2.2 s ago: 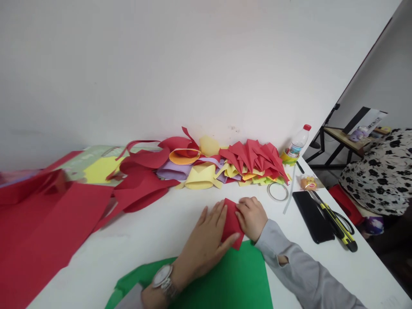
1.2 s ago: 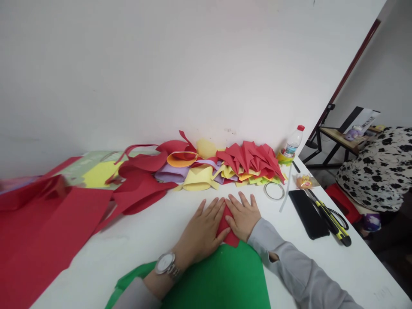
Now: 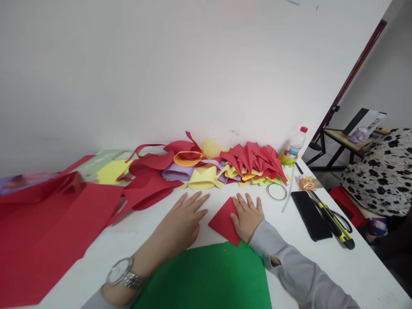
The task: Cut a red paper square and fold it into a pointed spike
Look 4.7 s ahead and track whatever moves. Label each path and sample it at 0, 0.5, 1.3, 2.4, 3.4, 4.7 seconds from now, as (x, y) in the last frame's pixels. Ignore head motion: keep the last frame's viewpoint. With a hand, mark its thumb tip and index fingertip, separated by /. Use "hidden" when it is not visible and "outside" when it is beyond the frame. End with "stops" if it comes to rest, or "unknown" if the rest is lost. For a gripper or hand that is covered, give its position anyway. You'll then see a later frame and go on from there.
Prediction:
folded red paper square: (227, 221) (226, 222) (228, 221) (231, 222) (236, 221) (236, 216)
left hand: (191, 225)/(206, 219) (196, 228)/(205, 227) (212, 224)/(226, 213) (224, 217)/(232, 206) (235, 223)/(234, 205) (235, 235)/(240, 220)

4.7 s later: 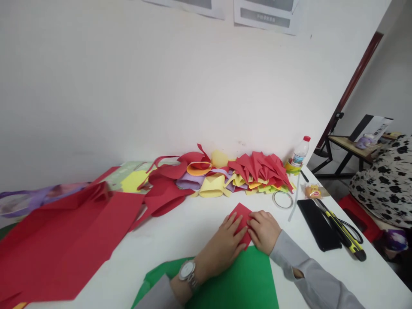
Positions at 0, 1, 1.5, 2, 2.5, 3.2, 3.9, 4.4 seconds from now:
folded red paper square: (243, 224) (240, 225) (238, 226) (240, 232) (243, 229) (241, 235) (241, 230) (241, 238)
left hand: (244, 243)/(248, 227) (239, 232)/(239, 213) (219, 251)/(222, 234) (233, 236)/(237, 228) (234, 237)/(237, 224) (234, 252)/(238, 230) (233, 248)/(238, 228) (229, 223)/(234, 219)
right hand: (249, 230)/(247, 224) (243, 234)/(243, 213) (242, 235)/(243, 213) (235, 228)/(235, 209) (257, 232)/(253, 218) (253, 247)/(248, 228) (254, 238)/(250, 225) (256, 231)/(255, 212)

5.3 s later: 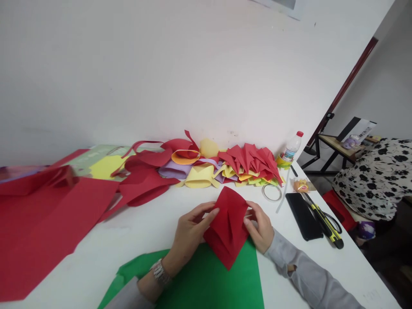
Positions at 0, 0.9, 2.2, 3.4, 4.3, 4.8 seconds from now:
folded red paper square: (228, 226) (229, 226) (227, 226) (234, 217) (231, 221) (231, 224)
left hand: (218, 210)/(218, 206) (218, 210)/(221, 216) (216, 210)/(223, 206) (222, 210)/(227, 202) (223, 211)/(229, 205) (220, 229)/(227, 221)
right hand: (246, 219)/(245, 203) (251, 215)/(246, 206) (226, 222)/(228, 216) (244, 184)/(236, 183) (241, 204)/(235, 201) (243, 210)/(241, 212)

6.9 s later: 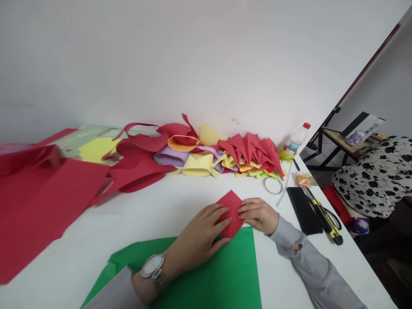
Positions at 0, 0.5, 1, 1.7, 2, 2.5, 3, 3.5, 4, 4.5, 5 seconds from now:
left hand: (227, 237)/(232, 221) (227, 239)/(231, 230) (219, 243)/(231, 246) (224, 248)/(231, 247) (223, 249)/(231, 248) (223, 249)/(232, 248) (222, 251)/(229, 251) (220, 251)/(230, 253) (213, 246)/(236, 241) (208, 247)/(235, 244) (209, 246)/(238, 238)
right hand: (242, 221)/(238, 220) (241, 222)/(238, 220) (239, 227)/(239, 221) (231, 219)/(233, 204) (233, 209)/(235, 205) (229, 204)/(236, 206) (231, 203)/(237, 205) stops

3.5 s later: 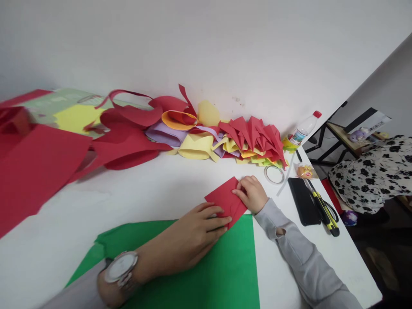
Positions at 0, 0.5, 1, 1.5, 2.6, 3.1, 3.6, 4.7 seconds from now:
left hand: (219, 237)/(229, 239) (211, 231)/(235, 228) (205, 231)/(234, 230) (207, 231)/(237, 225) (204, 230)/(237, 226) (206, 231)/(233, 231) (204, 232)/(233, 230) (219, 235)/(238, 223)
right hand: (230, 190)/(237, 192) (231, 189)/(237, 192) (231, 189)/(237, 192) (232, 189)/(237, 192) (232, 189)/(237, 192) (232, 189)/(239, 190) (236, 189)/(241, 191) (241, 191)/(248, 185)

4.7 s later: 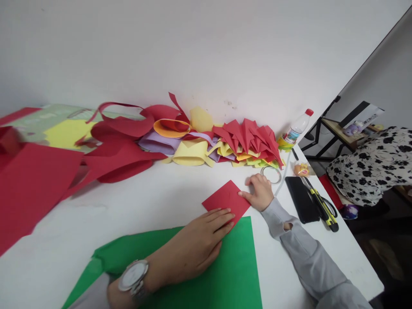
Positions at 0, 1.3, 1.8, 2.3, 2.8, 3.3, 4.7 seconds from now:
left hand: (218, 240)/(237, 226) (237, 246)/(237, 228) (234, 262)/(233, 243) (228, 240)/(239, 228) (234, 246)/(236, 229) (233, 251)/(232, 242) (230, 246)/(235, 233)
right hand: (238, 193)/(246, 187) (239, 196)/(241, 190) (241, 193)/(241, 191) (232, 213)/(238, 190) (238, 199)/(239, 190) (242, 193)/(238, 190) (241, 192)/(238, 189)

